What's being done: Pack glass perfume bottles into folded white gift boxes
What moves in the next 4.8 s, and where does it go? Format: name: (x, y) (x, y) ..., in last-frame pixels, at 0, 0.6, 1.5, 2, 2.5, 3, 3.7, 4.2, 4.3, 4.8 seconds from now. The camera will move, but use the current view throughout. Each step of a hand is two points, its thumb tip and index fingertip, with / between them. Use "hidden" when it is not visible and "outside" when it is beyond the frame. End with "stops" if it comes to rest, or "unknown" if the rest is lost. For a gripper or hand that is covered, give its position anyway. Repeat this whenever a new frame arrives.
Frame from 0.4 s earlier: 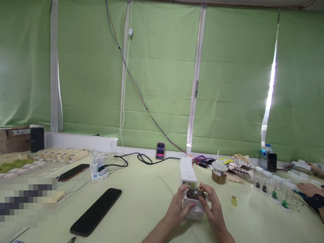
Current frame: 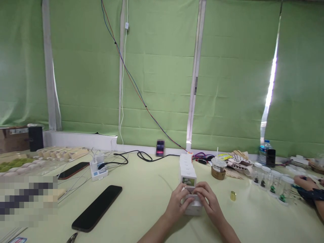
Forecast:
glass perfume bottle: (191, 192) (197, 196) (196, 195) hidden hidden hidden hidden hidden hidden hidden
white gift box: (193, 205) (196, 198) (198, 196) (192, 193) (189, 196) (190, 194) (192, 199) stops
gold bottle cap: (233, 196) (233, 196) (209, 186) (202, 185) (195, 185) (189, 184) (193, 187) hidden hidden hidden
left hand: (194, 198)/(195, 196) (197, 201)/(200, 199) (195, 200)/(198, 200) (191, 196)/(195, 193) (185, 192)/(192, 185) (188, 191)/(180, 180) (190, 195)/(186, 185) (190, 193)/(188, 185) (190, 193)/(190, 188) (190, 192)/(192, 183)
right hand: (200, 193)/(193, 192) (203, 196)/(198, 197) (214, 188)/(210, 183) (197, 192)/(189, 189) (191, 192)/(186, 183) (209, 186)/(207, 184) (200, 192)/(199, 186) (200, 195)/(202, 186) (200, 195)/(203, 188) (201, 192)/(196, 188)

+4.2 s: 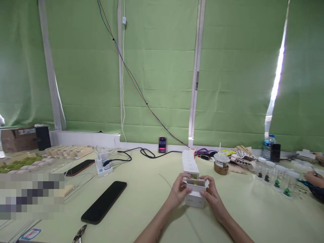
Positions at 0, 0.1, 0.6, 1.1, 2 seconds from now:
left hand: (192, 188)/(190, 180) (193, 188)/(192, 183) (192, 187)/(195, 179) (193, 188)/(195, 185) (193, 188)/(188, 183)
right hand: (202, 189)/(205, 181) (203, 189)/(205, 183) (204, 187)/(198, 183) (204, 186)/(210, 181) (204, 186)/(202, 184)

